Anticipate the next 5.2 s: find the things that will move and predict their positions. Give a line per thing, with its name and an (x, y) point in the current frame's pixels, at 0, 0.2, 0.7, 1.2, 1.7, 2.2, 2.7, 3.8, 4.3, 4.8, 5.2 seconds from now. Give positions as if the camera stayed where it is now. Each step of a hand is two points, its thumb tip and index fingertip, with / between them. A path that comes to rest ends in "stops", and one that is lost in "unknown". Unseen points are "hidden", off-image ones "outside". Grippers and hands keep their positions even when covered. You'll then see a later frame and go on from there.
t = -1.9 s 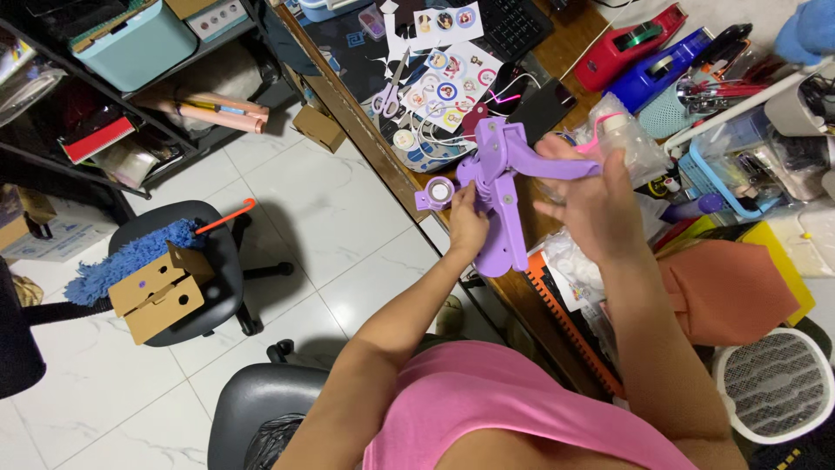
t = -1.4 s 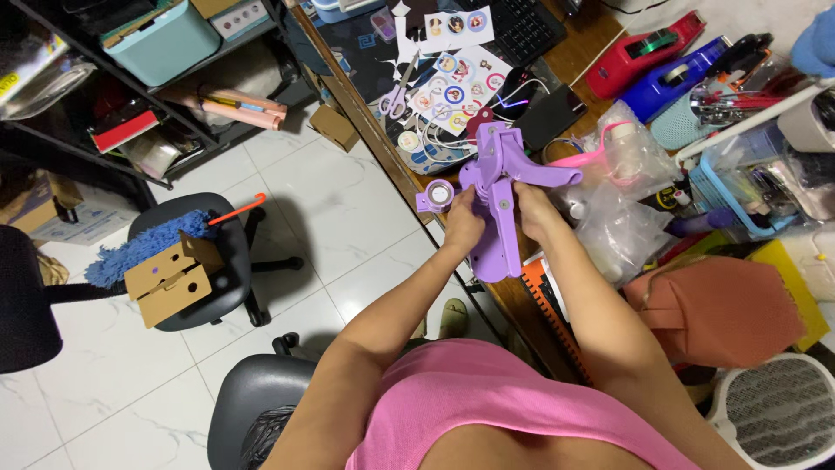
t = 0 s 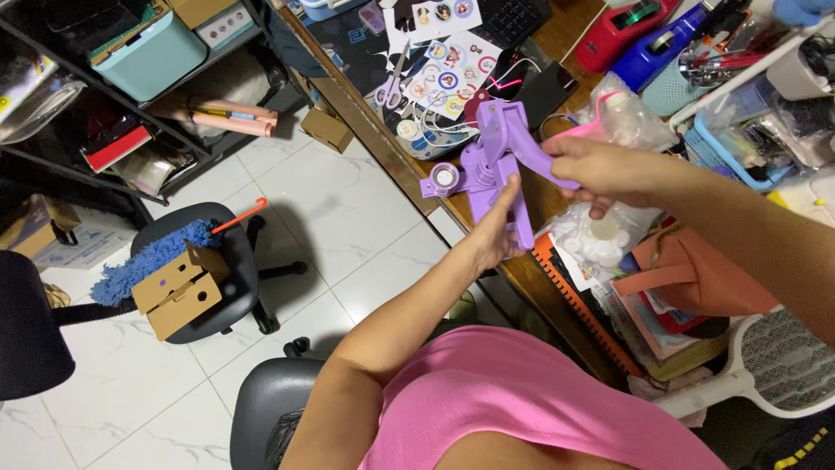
purple button badge press: (497, 174) (495, 176) (494, 176) (493, 171) (492, 156) (496, 165) (497, 172) (498, 182) stops
left hand: (510, 177)/(535, 189) (528, 177)/(547, 186) (548, 169)/(555, 178) (546, 178)/(526, 183) (536, 175)/(518, 164) (537, 180)/(509, 181) (446, 212)/(432, 189) (461, 208)/(461, 170) (471, 206)/(466, 168) (478, 205)/(471, 166) (479, 202)/(472, 168)
right hand: (549, 171)/(537, 162) (547, 186)/(530, 177) (538, 207)/(536, 205) (543, 217)/(531, 206) (516, 205)/(513, 184) (541, 200)/(535, 145) (601, 90)/(560, 99) (533, 163)/(526, 163) (538, 158)/(533, 158) (543, 160)/(535, 157) (531, 152)/(525, 153)

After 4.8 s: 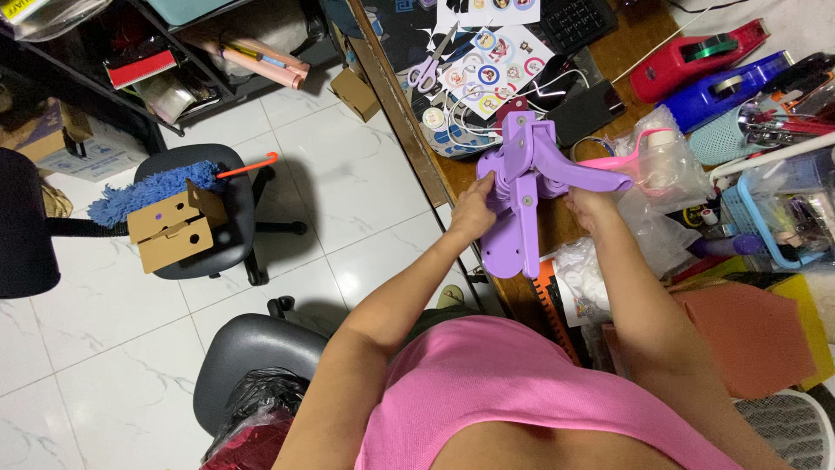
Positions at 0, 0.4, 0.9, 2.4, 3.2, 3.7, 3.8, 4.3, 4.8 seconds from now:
purple button badge press: (514, 192) (514, 192) (514, 192) (512, 189) (491, 205) (400, 194) (369, 189) (202, 174) (66, 193)
left hand: (487, 213)/(491, 172) (489, 210)/(491, 174) (491, 207)/(490, 175) (482, 233)/(464, 230) (474, 262)/(474, 255) (409, 252)/(408, 243) (385, 250)/(385, 241) (261, 231)/(259, 221) (167, 229)/(161, 223)
right hand: (566, 181)/(559, 175) (557, 170)/(550, 169) (538, 158)/(526, 159) (531, 220)/(525, 218) (487, 247)/(493, 245) (398, 241)/(405, 237) (368, 237)/(377, 232) (207, 213)/(214, 207) (73, 214)/(79, 208)

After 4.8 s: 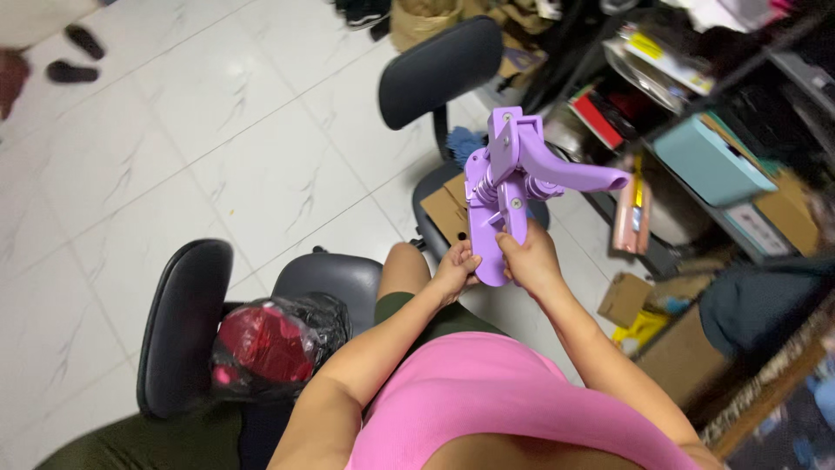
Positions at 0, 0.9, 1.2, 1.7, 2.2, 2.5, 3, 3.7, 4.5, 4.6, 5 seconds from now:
purple button badge press: (502, 193) (331, 27) outside outside (305, 19) (326, 74) (353, 121) (345, 122) (323, 120) (319, 130) (313, 166)
left hand: (478, 256)/(481, 245) (328, 99)/(332, 90) (298, 59)/(305, 54) (295, 25)/(305, 22) (287, 61)/(296, 61) (310, 108)/(318, 106) (339, 143)/(346, 142) (326, 136)/(335, 138) (314, 120)/(321, 126) (310, 129)/(316, 135) (308, 159)/(312, 164)
right hand: (499, 237)/(504, 235) (308, 42)/(319, 46) outside outside (262, 8)/(268, 16) (289, 65)/(294, 70) (324, 114)/(327, 119) (314, 110)/(319, 115) (295, 87)/(294, 92) (295, 98)/(294, 103) (297, 139)/(296, 143)

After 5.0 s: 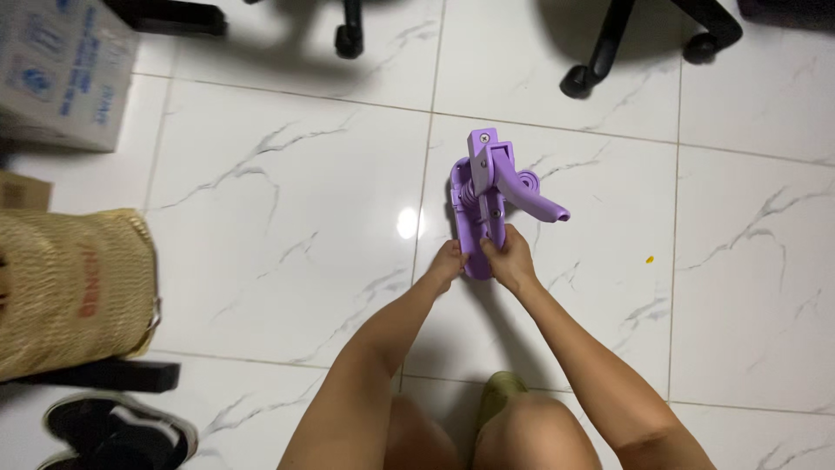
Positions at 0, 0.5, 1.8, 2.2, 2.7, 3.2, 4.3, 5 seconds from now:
purple button badge press: (481, 204) (493, 209) stops
left hand: (469, 254)/(468, 245) (472, 260)/(474, 246) (512, 219)/(499, 197) (507, 224)/(476, 193) (489, 233)/(484, 189) (489, 234)/(480, 190) (488, 230)/(481, 197) (491, 230)/(485, 195)
right hand: (484, 240)/(489, 238) (494, 241)/(499, 240) (542, 200)/(536, 205) (538, 196)/(528, 200) (536, 175)/(504, 182) (539, 172)/(516, 189) (539, 207)/(541, 217) (527, 238)/(538, 228)

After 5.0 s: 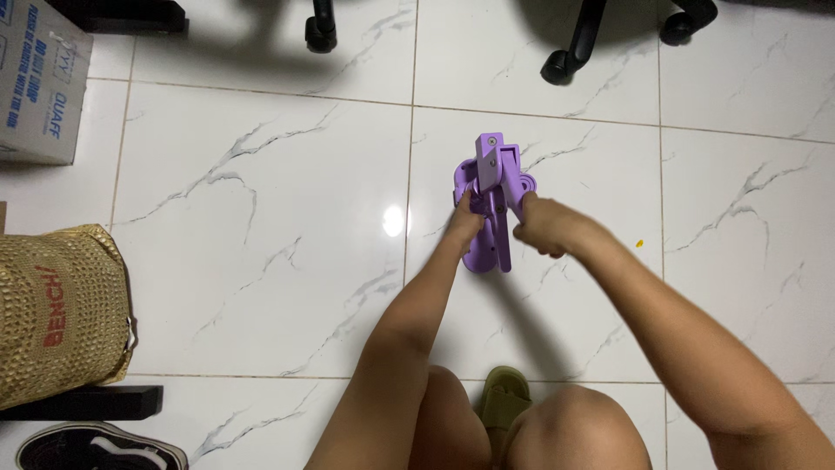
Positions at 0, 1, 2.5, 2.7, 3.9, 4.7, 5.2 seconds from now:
left hand: (480, 224)/(472, 188) (526, 223)/(514, 232) (522, 224)/(483, 223) (529, 222)/(484, 221) (469, 218)/(460, 186) (478, 212)/(469, 176) (459, 215)/(450, 182)
right hand: (520, 230)/(530, 219) (495, 255)/(502, 251) (486, 243)/(489, 245) (486, 242)/(491, 247) (548, 176)/(530, 180) (497, 246)/(506, 220) (501, 246)/(507, 220)

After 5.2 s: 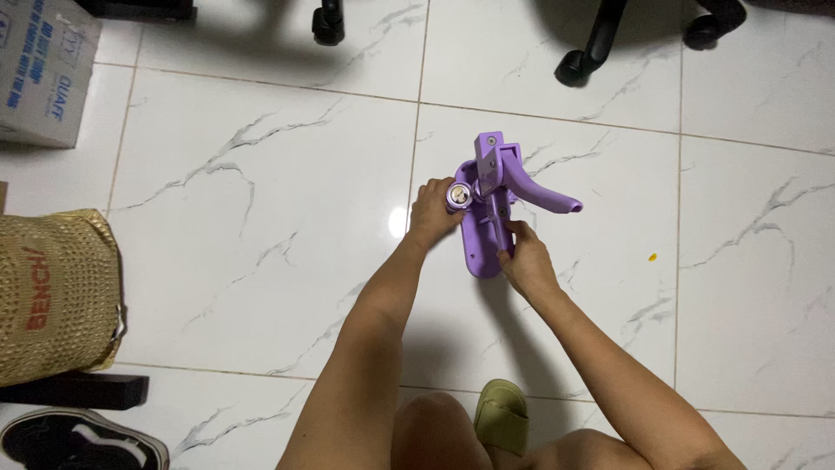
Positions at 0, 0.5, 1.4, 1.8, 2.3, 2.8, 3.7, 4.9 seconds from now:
purple button badge press: (489, 202) (488, 203) (505, 211) (505, 211) (505, 211) (505, 211) (505, 211) hidden
round picture button badge: (459, 195) (460, 194) (497, 218) (625, 323) (771, 395) outside hidden hidden
left hand: (460, 217)/(453, 182) (458, 204)/(456, 187) (484, 215)/(489, 202) (601, 312)/(608, 268) outside unknown
right hand: (502, 252)/(510, 224) (501, 252)/(510, 224) (544, 282)/(521, 278) (799, 302)/(606, 263) outside/(746, 316) unknown

